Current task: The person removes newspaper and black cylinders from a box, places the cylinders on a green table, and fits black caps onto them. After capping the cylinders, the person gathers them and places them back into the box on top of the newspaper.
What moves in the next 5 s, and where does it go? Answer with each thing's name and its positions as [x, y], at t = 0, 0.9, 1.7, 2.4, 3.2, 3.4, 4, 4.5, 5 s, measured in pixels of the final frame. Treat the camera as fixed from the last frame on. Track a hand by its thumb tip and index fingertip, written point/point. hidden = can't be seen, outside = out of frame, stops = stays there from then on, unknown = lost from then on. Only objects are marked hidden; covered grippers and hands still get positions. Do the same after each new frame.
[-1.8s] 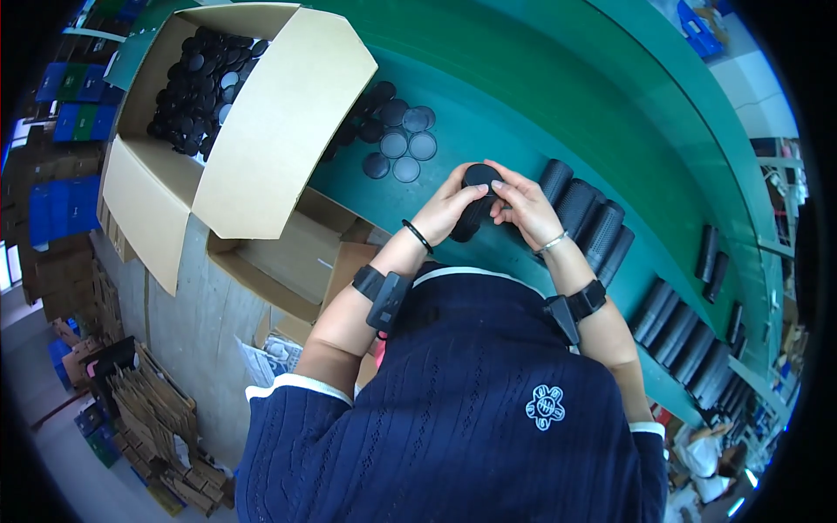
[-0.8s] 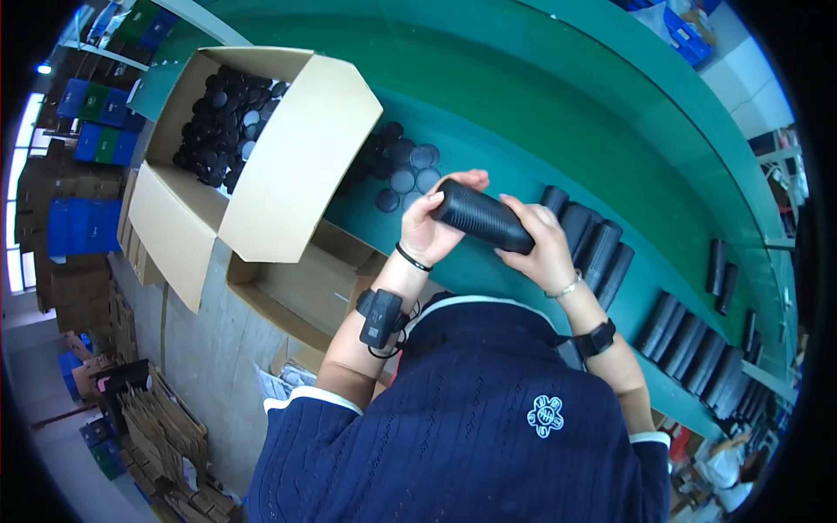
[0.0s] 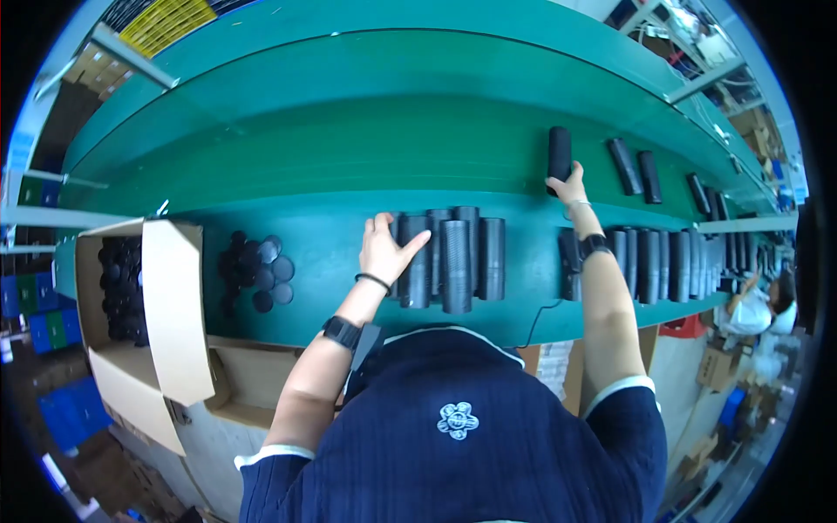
black cylinder: [558, 160] [526, 148] stops
black cylinder: [391, 248] [342, 304] [288, 289] [479, 134] [456, 144] stops
black cylinder: [413, 261] [413, 261] [413, 261] [370, 258] [337, 248] [385, 163] [465, 133] stops
black cylinder: [435, 248] [435, 248] [435, 248] [435, 248] [435, 248] [435, 248] [358, 253] [370, 262] [387, 256]
left hand: [424, 237]/[388, 218] [372, 307]/[355, 273] [278, 281]/[298, 256] [382, 251]/[361, 214] [301, 242]/[312, 223] [336, 198]/[347, 198] [367, 269]/[351, 233] [367, 276]/[350, 245] [382, 275]/[361, 241]
right hand: [546, 175]/[573, 160] [371, 284]/[360, 278] [357, 293]/[328, 255] [487, 157]/[493, 135] [361, 284]/[337, 224] [378, 201]/[400, 151] [363, 241]/[354, 232] [367, 245]/[356, 237] [370, 280]/[361, 235]

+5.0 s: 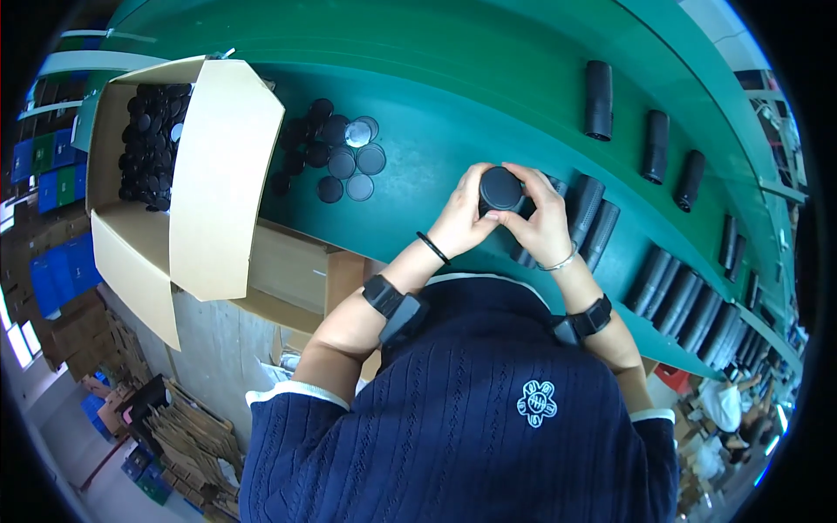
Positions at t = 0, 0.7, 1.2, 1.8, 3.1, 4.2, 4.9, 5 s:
black cylinder: [501, 192] [505, 108] [529, 56] [599, 98] stops
black cylinder: [536, 225] [536, 225] [539, 230] [506, 189] [475, 203] [447, 197] [421, 8] [421, 11]
left hand: [503, 216]/[493, 168] [436, 100]/[433, 94] [528, 207]/[535, 164] [490, 205]/[484, 158] [466, 197]/[453, 160] [446, 240]/[443, 169] [432, 31]/outside [433, 33]/outside
right hand: [494, 217]/[506, 164] [505, 146]/[524, 96] [506, 78]/[518, 58] [496, 174]/[486, 160] [465, 177]/[468, 185] [498, 202]/[489, 164] [574, 231]/[590, 215] [571, 224]/[609, 198]

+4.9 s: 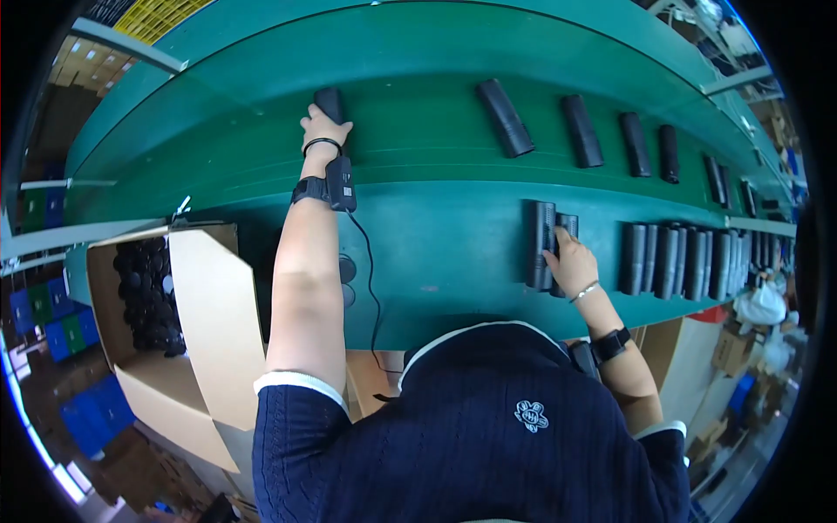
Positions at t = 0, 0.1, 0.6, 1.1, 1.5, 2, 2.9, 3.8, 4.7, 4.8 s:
black cylinder: [330, 111] [330, 115] [373, 139] stops
black cylinder: [540, 245] [540, 245] [442, 259] [432, 280] [442, 218] [309, 125] [347, 129] stops
black cylinder: [566, 248] [566, 248] [566, 248] [566, 248] [566, 248] [566, 248] [417, 221] [461, 301] [431, 320] [430, 323]
left hand: [349, 126]/[311, 105] [350, 128]/[312, 106] [458, 284]/[434, 241] [452, 305]/[437, 269] [454, 251]/[422, 216] [323, 141]/[295, 124] [440, 248]/[406, 225] [478, 322]/[449, 290] [433, 327]/[425, 288] [431, 324]/[423, 286]
right hand: [541, 257]/[551, 234] [537, 251]/[563, 211] [461, 250]/[449, 227] [454, 292]/[435, 277] [484, 240]/[474, 210] [565, 251]/[577, 231] [447, 235]/[439, 196] [470, 295]/[453, 286] [442, 301]/[444, 297] [441, 300]/[444, 296]

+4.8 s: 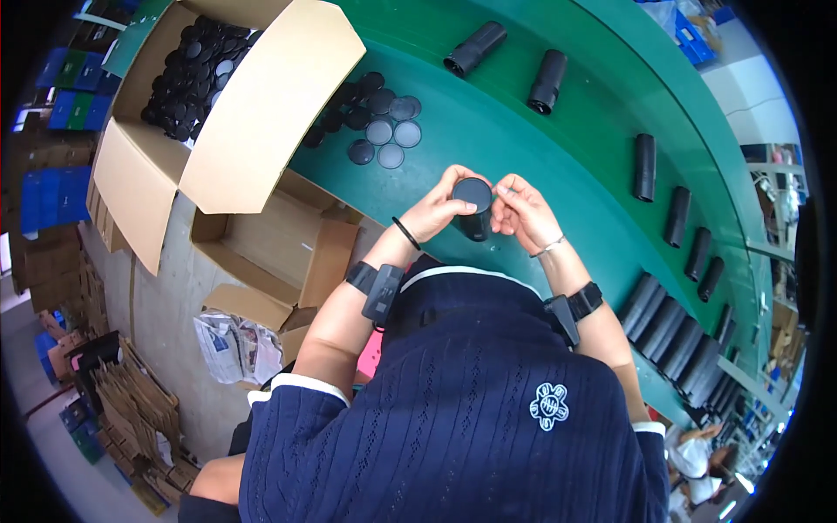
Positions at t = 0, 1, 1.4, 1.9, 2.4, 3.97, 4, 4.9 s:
black cylinder: [472, 208] [457, 84] [433, 16] [470, 41] stops
newspaper sheet: hidden hidden hidden [531, 389] [531, 389] [524, 364] [527, 365] [594, 408]
left hand: [478, 205]/[484, 175] [470, 116]/[445, 85] [426, 44]/[413, 14] [489, 65]/[497, 27] [590, 274]/[602, 270] [564, 341]/[569, 341] [565, 340]/[570, 340] [575, 434]/[584, 412]
right hand: [498, 192]/[499, 193] [550, 205]/[546, 194] [552, 295]/[573, 284] [546, 285]/[568, 273] [548, 350]/[554, 343] [506, 387]/[501, 388] [507, 389]/[502, 391] [565, 429]/[578, 422]

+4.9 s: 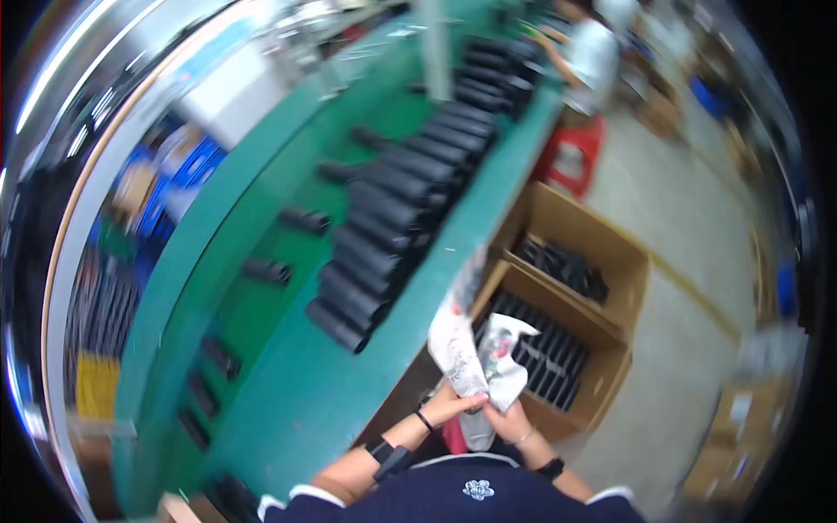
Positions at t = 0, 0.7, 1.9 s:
newspaper sheet: [475, 350] [416, 335] outside
left hand: [484, 397]/[478, 367] [446, 446]/[377, 409] [357, 408]/[362, 401]
right hand: [481, 407]/[480, 384] [418, 394]/[409, 372] outside

